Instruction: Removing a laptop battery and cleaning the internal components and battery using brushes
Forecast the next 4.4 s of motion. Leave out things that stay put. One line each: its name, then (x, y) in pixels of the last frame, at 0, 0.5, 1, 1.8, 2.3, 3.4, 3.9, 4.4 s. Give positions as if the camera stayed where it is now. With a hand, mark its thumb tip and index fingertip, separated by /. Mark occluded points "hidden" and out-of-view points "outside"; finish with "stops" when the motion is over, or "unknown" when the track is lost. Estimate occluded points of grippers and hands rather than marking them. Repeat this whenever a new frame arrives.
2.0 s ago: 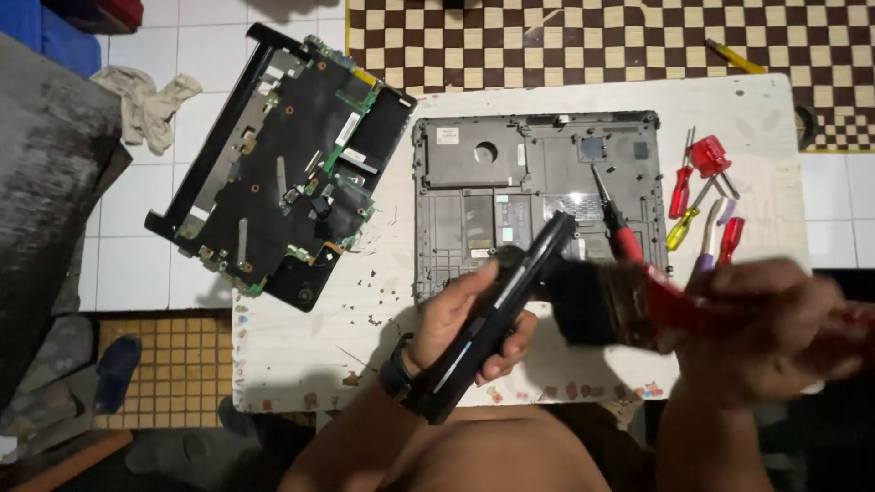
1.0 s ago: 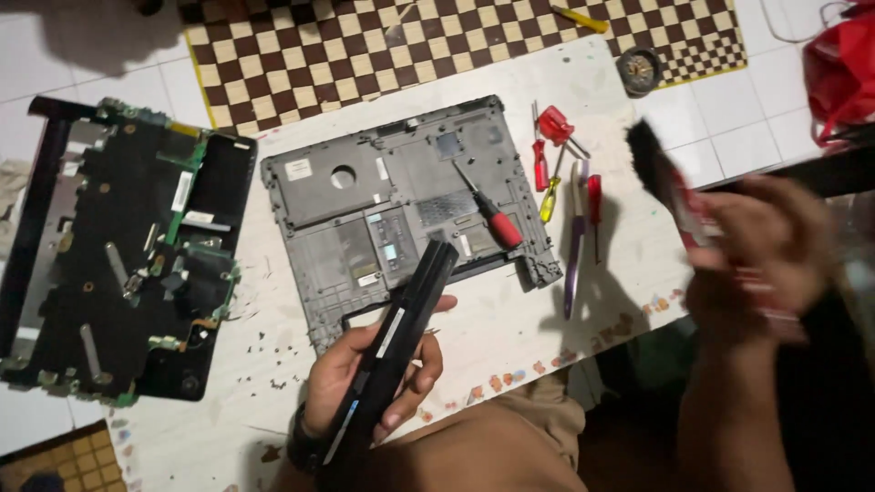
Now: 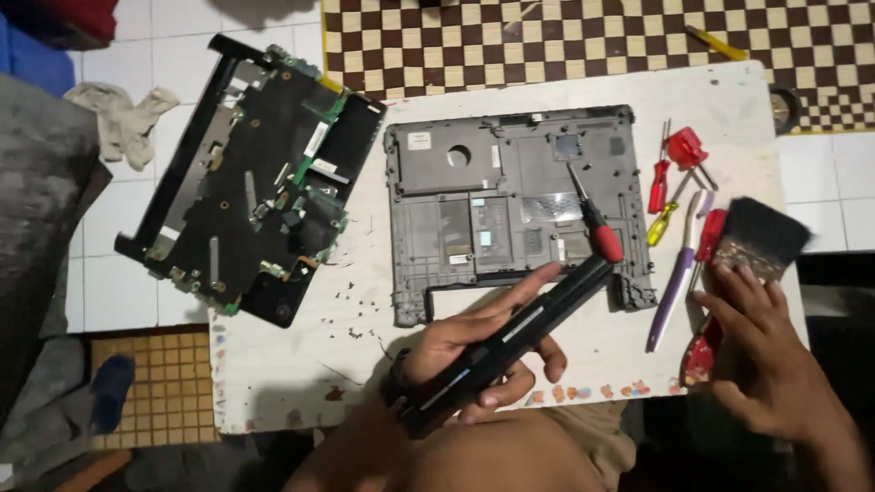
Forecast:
black laptop battery: (507, 344) (514, 363) (523, 289) (432, 296) (486, 305) (511, 318) stops
purple and white toothbrush: (681, 267) (681, 267) (681, 267) (682, 267) (719, 278) (594, 323) stops
left hand: (504, 320)/(558, 268) (508, 318)/(577, 314) (382, 352)/(519, 348) (423, 312)/(442, 329) (477, 324)/(492, 346) (505, 330)/(519, 354) (510, 335)/(521, 359) (507, 334)/(518, 365)
right hand: (711, 376)/(703, 295) (590, 335)/(582, 304) (651, 299)/(624, 300) (665, 310)/(680, 318) (682, 334)/(727, 285) (619, 327)/(624, 326) (629, 328)/(622, 325) (627, 324)/(630, 330)

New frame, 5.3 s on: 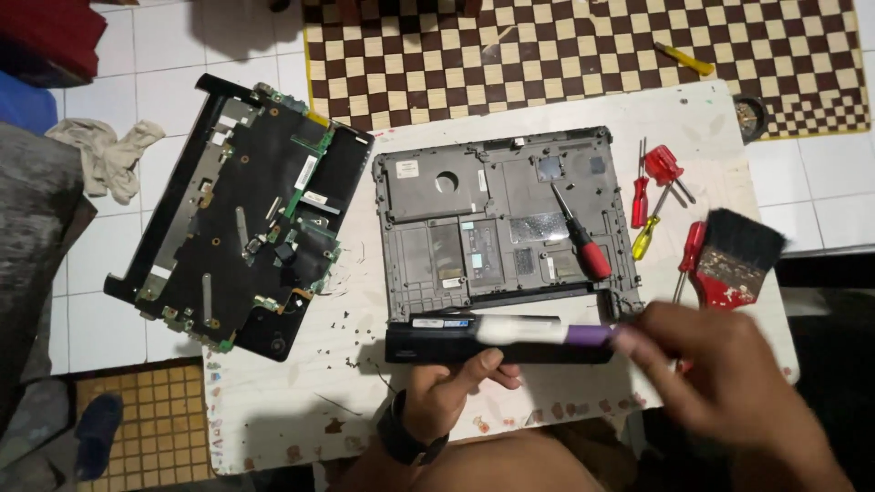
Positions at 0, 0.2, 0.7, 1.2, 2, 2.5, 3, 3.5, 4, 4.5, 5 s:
black laptop battery: (499, 343) (499, 343) (490, 338) (472, 323) (469, 320) (465, 319) (494, 340) (507, 346) (506, 349) stops
purple and white toothbrush: (585, 335) (596, 304) (605, 318) (649, 302) (630, 346) (575, 371) (571, 368) (587, 334) (577, 354) (570, 347) (580, 314)
left hand: (495, 353)/(511, 380) (495, 357)/(508, 381) (483, 352)/(497, 377) (463, 336)/(478, 360) (460, 333)/(480, 355) (459, 331)/(475, 350) (493, 356)/(491, 321) (505, 362)/(498, 335) (506, 362)/(513, 364) (513, 367)/(521, 380) (519, 364)/(520, 394)
right hand: (617, 327)/(628, 348) (623, 313)/(627, 315) (641, 325)/(646, 337) (664, 333)/(664, 337) (637, 370)/(631, 366) (608, 384)/(605, 395) (599, 376)/(592, 369) (608, 355)/(609, 343) (614, 360)/(613, 356) (602, 354)/(611, 358) (591, 350)/(603, 358)

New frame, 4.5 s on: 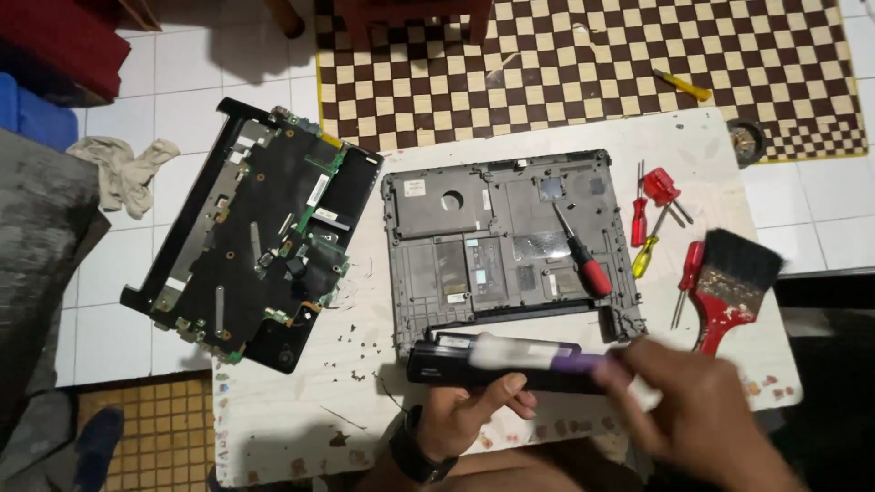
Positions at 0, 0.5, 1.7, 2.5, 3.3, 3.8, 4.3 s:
black laptop battery: (517, 365) (516, 368) (521, 391) (520, 390) (510, 379) (497, 363) (476, 350)
purple and white toothbrush: (574, 361) (584, 329) (543, 350) (553, 332) (591, 327) (640, 339) (635, 359)
left hand: (518, 381)/(526, 394) (524, 377)/(525, 407) (519, 378)/(531, 369) (523, 381)/(522, 389) (506, 379)/(510, 394) (494, 374)/(512, 399) (479, 363)/(501, 380)
right hand: (605, 368)/(614, 372) (595, 364)/(606, 373) (565, 360)/(563, 349) (576, 346)/(575, 340) (609, 338)/(601, 338) (663, 364)/(652, 354) (656, 383)/(650, 377)

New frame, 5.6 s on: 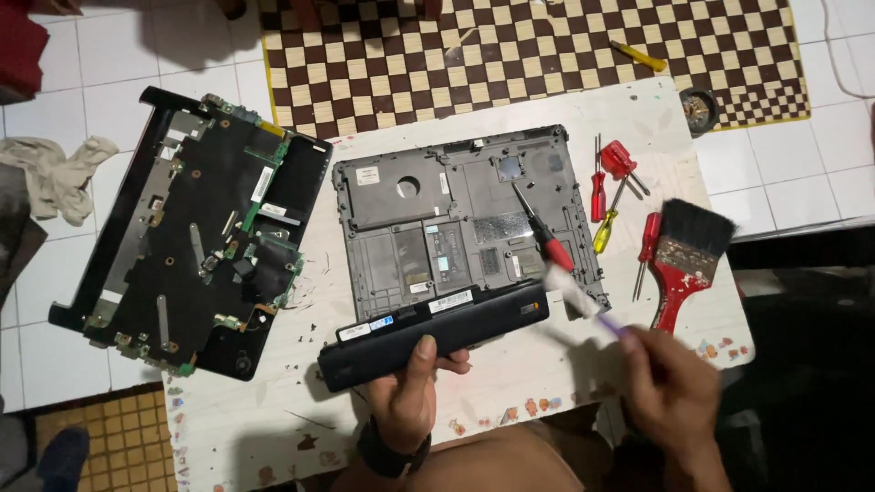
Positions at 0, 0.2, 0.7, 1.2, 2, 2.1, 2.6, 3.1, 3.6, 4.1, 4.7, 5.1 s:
black laptop battery: (435, 335) (436, 338) (441, 338) (474, 361) (515, 378) (512, 375) (502, 365) (494, 340) (485, 330) (483, 329) (486, 331) (493, 332)
purple and white toothbrush: (610, 325) (586, 351) (578, 356) (659, 317) (665, 300) (665, 301) (648, 309) (611, 288) (594, 282) (578, 284) (595, 280) (617, 285)
left hand: (425, 345)/(446, 347) (427, 343)/(447, 348) (434, 347)/(467, 368) (472, 382)/(473, 347) (494, 430)/(470, 332) (492, 422)/(456, 328) (436, 393)/(419, 344) (439, 370)/(393, 334) (429, 363)/(383, 333) (436, 371)/(383, 335) (437, 379)/(388, 342) (440, 376)/(394, 338)
right hand: (618, 352)/(614, 348) (609, 362)/(604, 349) (604, 367)/(598, 353) (660, 347)/(626, 345) (621, 339)/(628, 373) (621, 339)/(626, 375) (600, 344)/(586, 329) (581, 322)/(599, 322) (572, 322)/(585, 313) (573, 321)/(583, 305) (577, 319)/(590, 311) (587, 320)/(600, 312)

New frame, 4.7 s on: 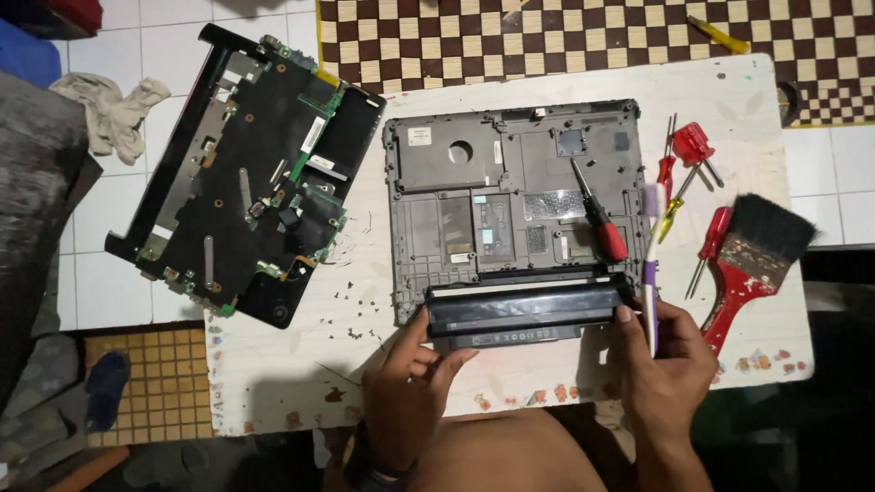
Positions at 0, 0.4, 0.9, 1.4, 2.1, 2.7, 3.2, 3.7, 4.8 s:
black laptop battery: (526, 312) (534, 313) (526, 312) (521, 308) (521, 301) (525, 312) (533, 345) (512, 351) (236, 151)
purple and white toothbrush: (651, 272) (675, 279) (663, 280) (653, 280) (647, 269) (676, 290) (704, 313) (649, 294) (626, 285)
left hand: (471, 353)/(424, 310) (475, 350)/(431, 307) (467, 344)/(430, 310) (461, 342)/(423, 312) (464, 335)/(429, 305) (465, 352)/(420, 320) (479, 400)/(418, 357) (404, 363)/(424, 356) (111, 128)/(129, 196)
right hand: (625, 310)/(640, 304) (636, 312)/(651, 306) (633, 312)/(648, 306) (627, 312)/(642, 301) (622, 304)/(640, 290) (640, 316)/(652, 309) (656, 328)/(656, 328) (624, 318)/(617, 315) (607, 315)/(609, 305)

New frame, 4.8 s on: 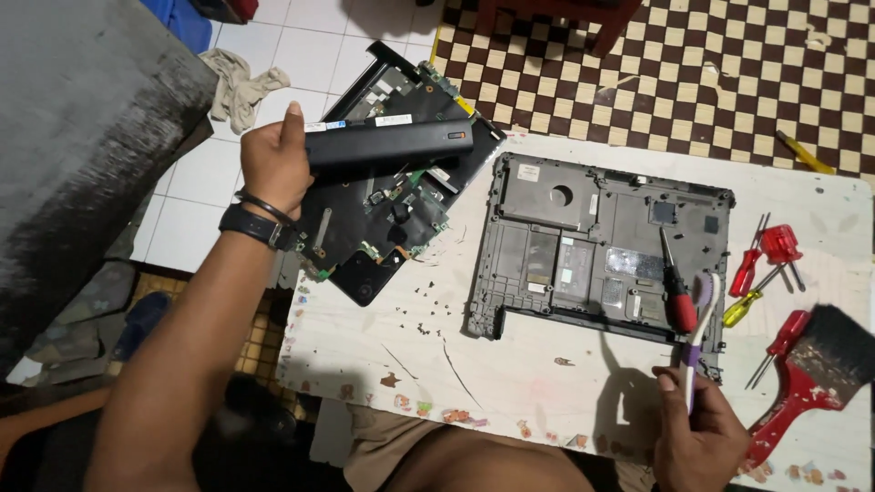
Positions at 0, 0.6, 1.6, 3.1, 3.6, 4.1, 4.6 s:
black laptop battery: (376, 145) (377, 145) (385, 151) (397, 157) stops
purple and white toothbrush: (692, 354) (684, 353) (680, 353) (668, 350) (670, 355) (590, 356) (567, 369)
left hand: (293, 102)/(287, 158) (300, 100)/(292, 154) (331, 119)/(322, 152) (345, 132)/(333, 143) (333, 125)/(306, 114) (468, 330)/(464, 308) (479, 350)/(477, 313)
right hand: (667, 377)/(670, 368) (662, 376)/(663, 368) (660, 377)/(661, 367) (652, 375)/(657, 364) (670, 385)/(662, 376) (605, 400)/(601, 387) (581, 412)/(576, 393)

